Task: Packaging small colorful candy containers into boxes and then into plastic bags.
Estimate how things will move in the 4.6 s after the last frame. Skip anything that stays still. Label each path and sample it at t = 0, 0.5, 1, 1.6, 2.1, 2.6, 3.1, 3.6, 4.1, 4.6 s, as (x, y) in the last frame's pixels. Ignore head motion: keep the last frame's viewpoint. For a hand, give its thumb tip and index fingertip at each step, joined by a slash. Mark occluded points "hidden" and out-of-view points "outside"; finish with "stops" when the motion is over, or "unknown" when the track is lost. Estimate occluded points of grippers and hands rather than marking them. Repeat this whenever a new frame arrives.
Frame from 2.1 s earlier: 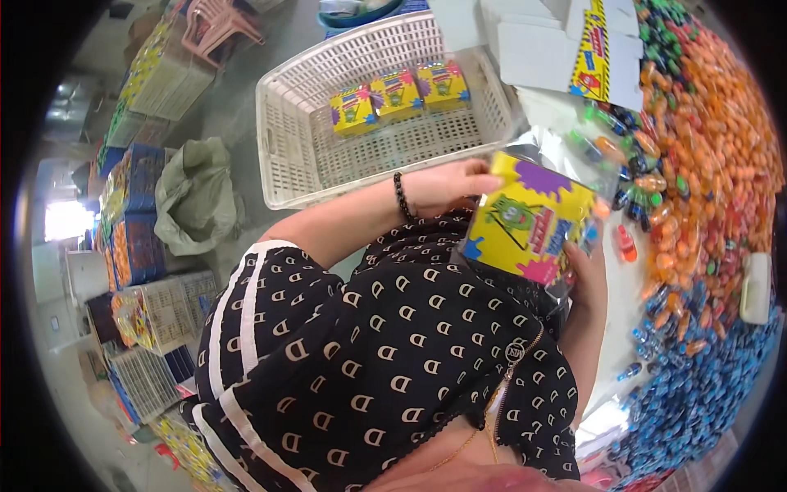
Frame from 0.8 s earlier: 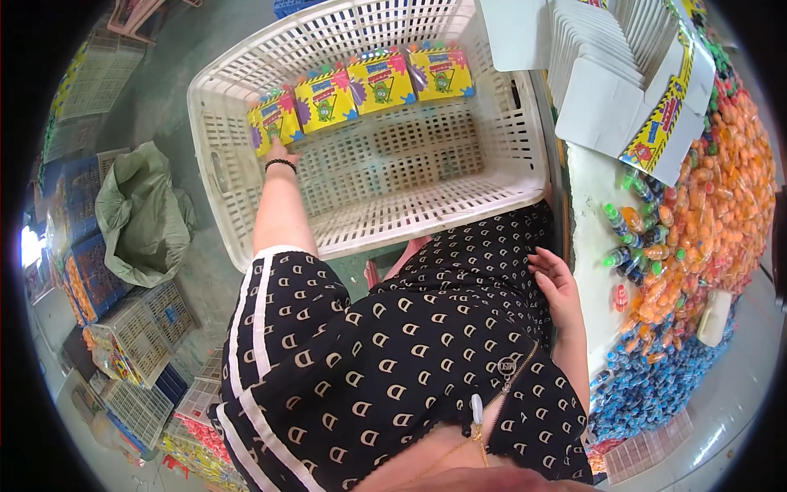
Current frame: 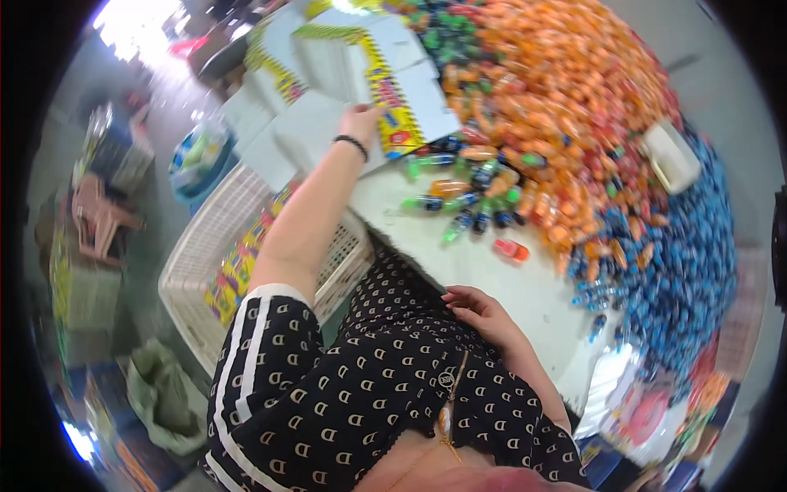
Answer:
yellow and white candy display box: (369, 111) (532, 143) (528, 272) (568, 311) (538, 274) (497, 306) (486, 312) (504, 314) (483, 305) (481, 311)
flat printed box blank: hidden hidden (510, 195) (386, 65) (373, 116) stops
left hand: (389, 104)/(383, 107) (506, 211)/(500, 208) (521, 222)/(516, 214) (389, 30)/(401, 13) (526, 232)/(522, 209) (475, 279)/(470, 245) (480, 283)/(481, 264) (489, 295)/(497, 255) (486, 265)/(495, 251) (486, 270)/(489, 267)
right hand: (459, 312)/(450, 287) (545, 275)/(574, 251) (568, 306)/(565, 296) (627, 346)/(619, 342) (558, 328)/(559, 319) (511, 324)/(513, 315) (507, 330)/(516, 296) (524, 324)/(553, 281) (514, 333)/(537, 302) (481, 325)/(477, 303)

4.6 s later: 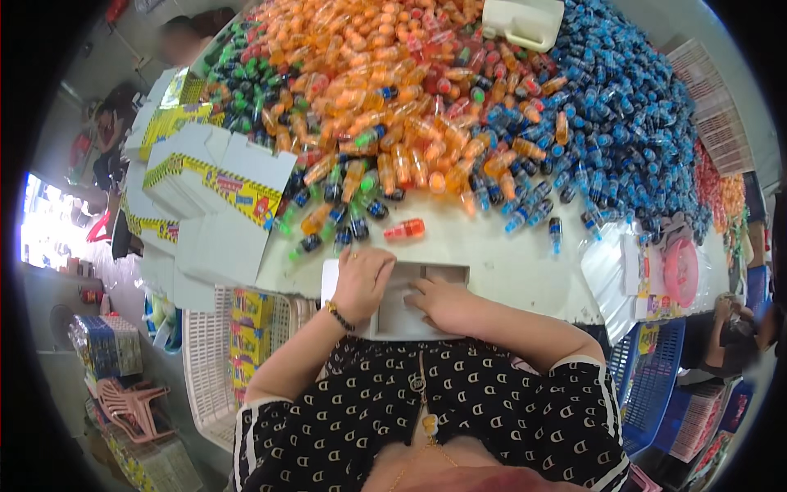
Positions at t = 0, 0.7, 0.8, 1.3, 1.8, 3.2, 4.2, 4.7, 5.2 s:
yellow and white candy display box: (418, 300) (421, 275) (422, 274) (416, 278) (420, 272) (424, 274) (426, 288) stops
left hand: (389, 267)/(393, 260) (390, 253)/(391, 238) (390, 251)/(392, 236) (382, 252)/(383, 236) (386, 251)/(386, 231) (389, 244)/(387, 225) (402, 260)/(397, 240) (437, 149)/(451, 132) (436, 131)/(448, 121)
right hand: (427, 312)/(410, 295) (429, 42)/(445, 25) (437, 55)/(443, 38) (437, 98)/(431, 79) (460, 49)/(469, 40) (432, 82)/(439, 79) (494, 166)/(498, 133) (486, 142)/(493, 120) (487, 155)/(484, 140)

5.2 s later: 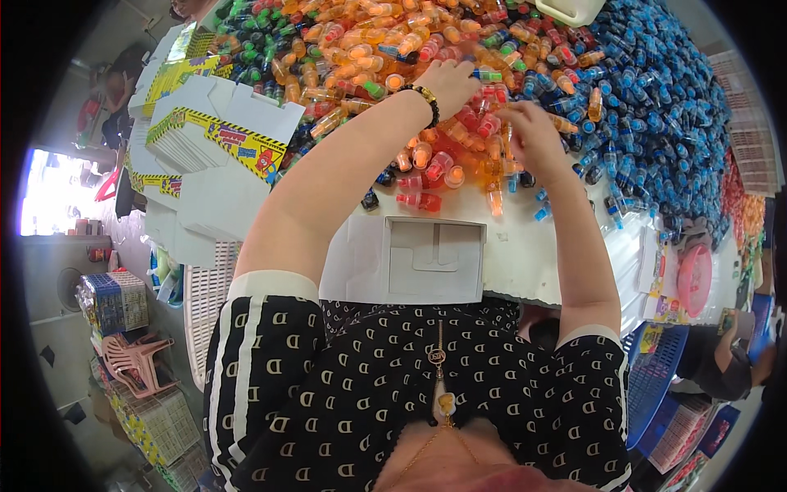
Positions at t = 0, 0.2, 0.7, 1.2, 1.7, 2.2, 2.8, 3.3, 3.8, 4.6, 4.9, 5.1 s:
bunch of red candy bottles: hidden (453, 68) (409, 185) (417, 223) (403, 305) (403, 306) (393, 304) (383, 303) stops
bunch of red candy bottles: (492, 123) (483, 124) (427, 171) (479, 238) (447, 301) (445, 302) (438, 307) (421, 304) stops
red candy bottle: hidden hidden hidden hidden (433, 187) (478, 237) (456, 307) stops
bunch of green-capped candy bottles: hidden hidden hidden hidden hidden hidden hidden hidden hidden (371, 177) (371, 181) (388, 173)
left hand: (458, 91)/(472, 81) (455, 80)/(454, 66) (403, 205)/(394, 191) (438, 238)/(432, 218) (442, 282)/(438, 266) (457, 291)/(456, 285) (433, 300)/(438, 290) (336, 172)/(339, 163) (376, 178)/(377, 165) (345, 207)/(349, 194) (353, 196)/(345, 201) (359, 182)/(358, 187)
right hand: (511, 121)/(510, 106) (490, 131)/(487, 116) (443, 168)/(435, 157) (476, 231)/(485, 215) (454, 216)/(454, 198) (479, 238)/(479, 218) (474, 308)/(453, 289) (415, 187)/(405, 175) (378, 179)/(374, 162) (375, 173)/(382, 162) (370, 186)/(375, 173) (377, 183)/(378, 169)

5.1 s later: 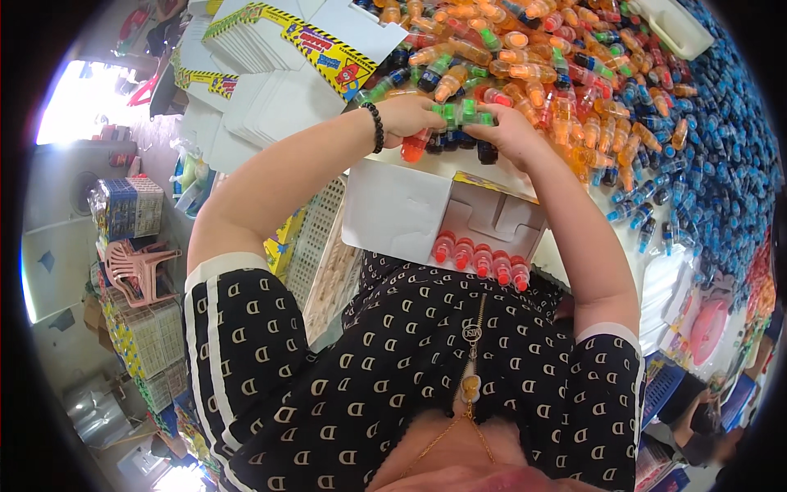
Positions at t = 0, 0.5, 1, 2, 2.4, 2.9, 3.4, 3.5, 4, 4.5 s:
bunch of green-capped and red candy bottles: (430, 129) (493, 225) (470, 248) (455, 243) stops
bunch of green-capped candy bottles: (480, 127) (535, 239) (514, 259) stops
bunch of blue and orange candy bottles: hidden hidden hidden hidden hidden (597, 228) (543, 157) (524, 158) (473, 205) (462, 229)
bunch of blue candy bottles: hidden hidden hidden (641, 220) (622, 207) (613, 230) (630, 193) (629, 196) (612, 212) (498, 234)
left hand: (446, 126)/(443, 131) (495, 234)/(510, 205) (471, 258)/(485, 244) (557, 205)/(553, 190) (583, 208)/(587, 202) (589, 233)/(601, 231) (569, 152)/(568, 143) (547, 141)/(550, 135) (485, 217)/(498, 191) (472, 249)/(481, 221)
right hand: (468, 133)/(469, 119) (526, 243)/(540, 207) (505, 270)/(502, 231) (655, 214)/(666, 202) (622, 208)/(632, 192) (608, 240)/(615, 222) (625, 212)/(625, 192) (627, 213)/(626, 193) (610, 225)/(615, 206) (499, 243)/(494, 222)

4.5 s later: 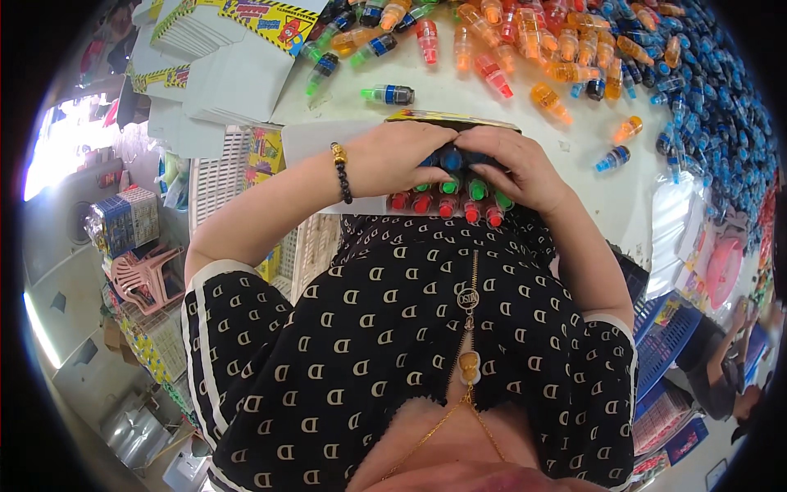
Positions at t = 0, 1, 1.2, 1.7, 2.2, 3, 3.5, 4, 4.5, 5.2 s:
red candy bottle: (494, 216) (494, 216) (494, 216) (494, 216) (494, 216) (494, 216) (494, 216) (494, 216) (494, 216) (499, 201)
bunch of blue and orange candy bottles: (433, 160) (421, 148) stops
bunch of orange candy bottles: hidden hidden (541, 49) (557, 52) (556, 55) (440, 69) (421, 137) (429, 121) (423, 116) (423, 116)
bunch of orange candy bottles: hidden (545, 107) (547, 108) (649, 136) (626, 94) (630, 90) (477, 146) (490, 126) (490, 126) (473, 123)
orange candy bottle: hidden hidden hidden hidden hidden hidden (477, 101) (467, 87) (471, 83) (507, 130)
left hand: (446, 180)/(452, 148) (515, 37)/(545, 35) (534, 44)/(550, 34) (574, 97)/(569, 70) (572, 87)/(568, 72) (453, 95)/(455, 56) (426, 146)/(434, 119) (433, 110)/(446, 88) (445, 56)/(444, 48) (323, 91)/(316, 93)
right hand: (477, 171)/(465, 145) (568, 116)/(577, 103) (562, 126)/(566, 112) (653, 133)/(656, 123) (622, 78)/(623, 76) (625, 87)/(631, 79) (476, 151)/(475, 123) (526, 98)/(519, 80) (472, 69)/(464, 58) (498, 132)/(485, 109)

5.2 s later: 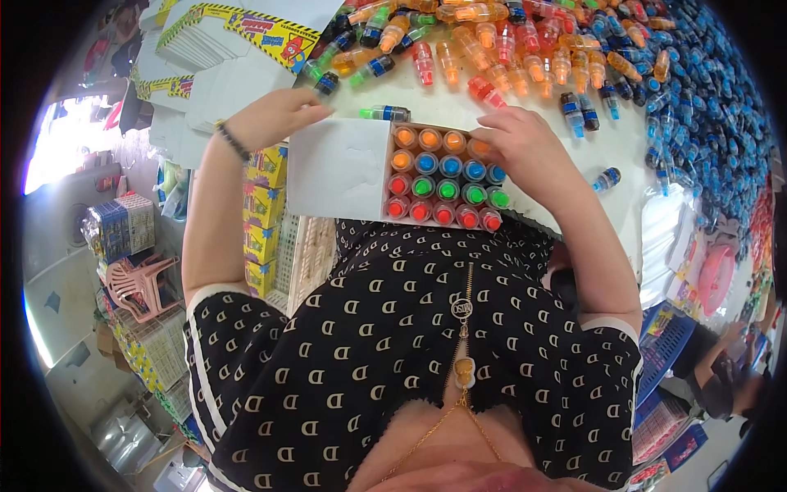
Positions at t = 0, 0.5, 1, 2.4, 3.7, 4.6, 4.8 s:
yellow and white candy display box: (445, 176) (453, 178) (469, 175) (452, 186) (471, 198) (459, 198) (462, 200)
clear plastic bag: hidden (669, 254) (661, 228) (463, 24) (496, 90) (474, 128) (478, 137)
red candy bottle: (491, 220) (496, 223) (514, 233) (496, 243) (511, 244) (504, 248) (506, 252)
bunch of green-capped candy bottles: (486, 197) (499, 202) (518, 210) (508, 220) (523, 224) (515, 227) (517, 231)
bunch of blue candy bottles: (473, 170) (499, 176) (524, 186) (515, 196) (529, 202) (518, 204) (522, 207)
orange candy bottle: (498, 153) (509, 155) (535, 167) (519, 174) (535, 179) (529, 184) (527, 185)
left hand: (325, 112)/(317, 114) (437, 214)/(462, 168) (467, 216)/(491, 175) (340, 55)/(339, 40) (425, 134)/(423, 130) (411, 173)/(411, 167) (411, 183)/(414, 174)
right hand: (490, 154)/(477, 131) (642, 192)/(650, 187) (667, 231)/(666, 231) (612, 60)/(602, 50) (531, 172)/(536, 166) (527, 198)/(529, 190) (526, 210)/(530, 203)

